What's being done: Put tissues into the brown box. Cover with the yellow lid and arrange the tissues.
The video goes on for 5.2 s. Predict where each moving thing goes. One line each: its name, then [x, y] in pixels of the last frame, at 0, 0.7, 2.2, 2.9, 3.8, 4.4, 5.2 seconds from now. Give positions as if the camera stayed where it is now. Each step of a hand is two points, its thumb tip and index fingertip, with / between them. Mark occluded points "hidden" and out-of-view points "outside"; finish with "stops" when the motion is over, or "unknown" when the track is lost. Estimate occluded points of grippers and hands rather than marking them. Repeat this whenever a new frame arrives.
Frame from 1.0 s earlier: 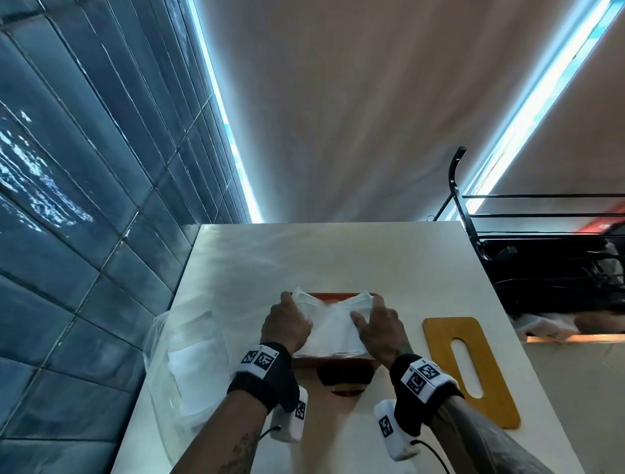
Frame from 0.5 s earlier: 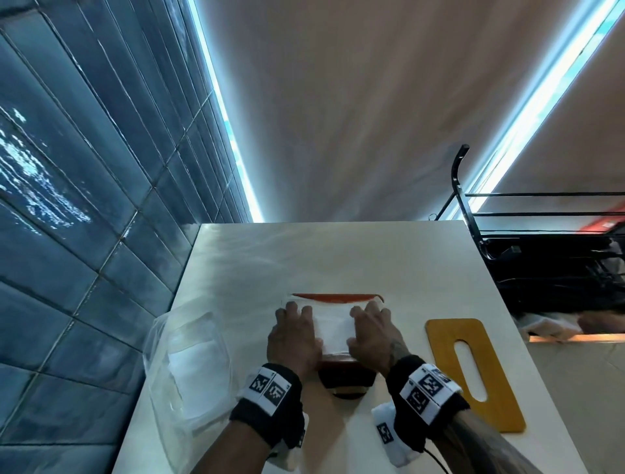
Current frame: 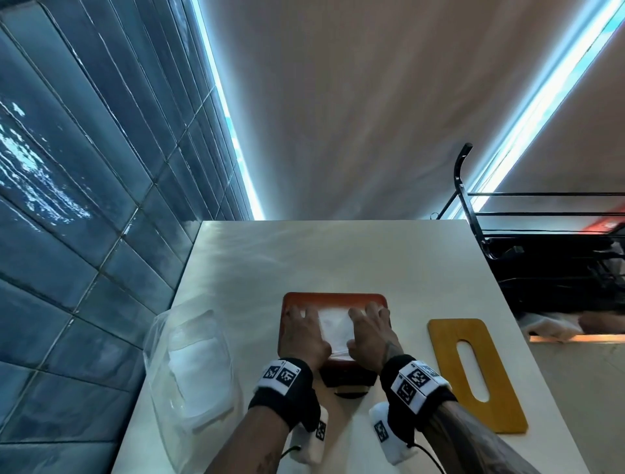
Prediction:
white tissue stack: [201, 371] [195, 378] [209, 345] [349, 317] [338, 324] [342, 328] [344, 344]
yellow slotted lid: [476, 373] [476, 373] [476, 373] [476, 373] [476, 373] [476, 373] [427, 299]
left hand: [318, 344]/[315, 315] [198, 373]/[160, 375] [203, 322]/[205, 319] [310, 321]/[307, 287] [316, 327]/[316, 305] [328, 340]/[315, 302] [349, 322]/[350, 279]
right hand: [359, 341]/[355, 321] [209, 387]/[207, 381] [240, 356]/[240, 352] [389, 286]/[386, 286] [354, 329]/[345, 300] [360, 317]/[366, 293] [416, 338]/[434, 302]

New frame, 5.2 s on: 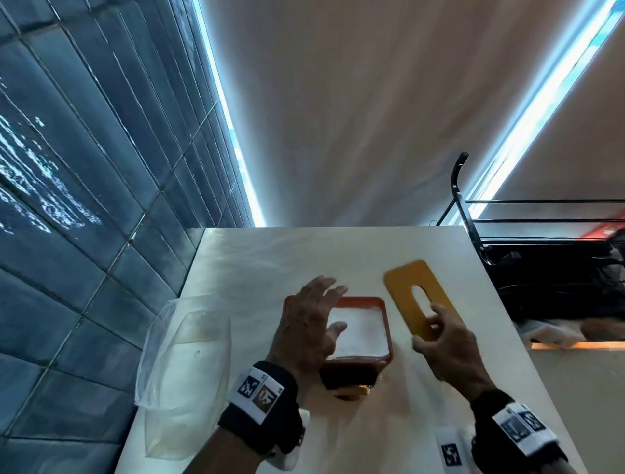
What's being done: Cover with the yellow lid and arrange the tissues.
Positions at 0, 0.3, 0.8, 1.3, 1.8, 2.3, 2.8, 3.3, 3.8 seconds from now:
white tissue stack: [352, 332] [352, 332] [352, 332] [352, 332] [352, 332] [316, 344] [320, 339] [327, 335] [339, 338]
yellow slotted lid: [423, 301] [343, 317] [335, 327] [343, 334] [344, 335] stops
left hand: [346, 323]/[347, 281] [337, 358]/[331, 314] [314, 366]/[314, 330] [329, 368]/[323, 336] [321, 363]/[322, 340] [319, 363]/[321, 339] [318, 363]/[320, 339] [327, 344]/[323, 315] [319, 321]/[320, 316]
right hand: [413, 340]/[430, 305] [350, 355]/[340, 330] [347, 341]/[342, 315] [383, 331]/[385, 351] [382, 334]/[385, 351] [347, 342]/[335, 340] [345, 338]/[343, 340] [353, 328]/[352, 315] [358, 323]/[359, 323]

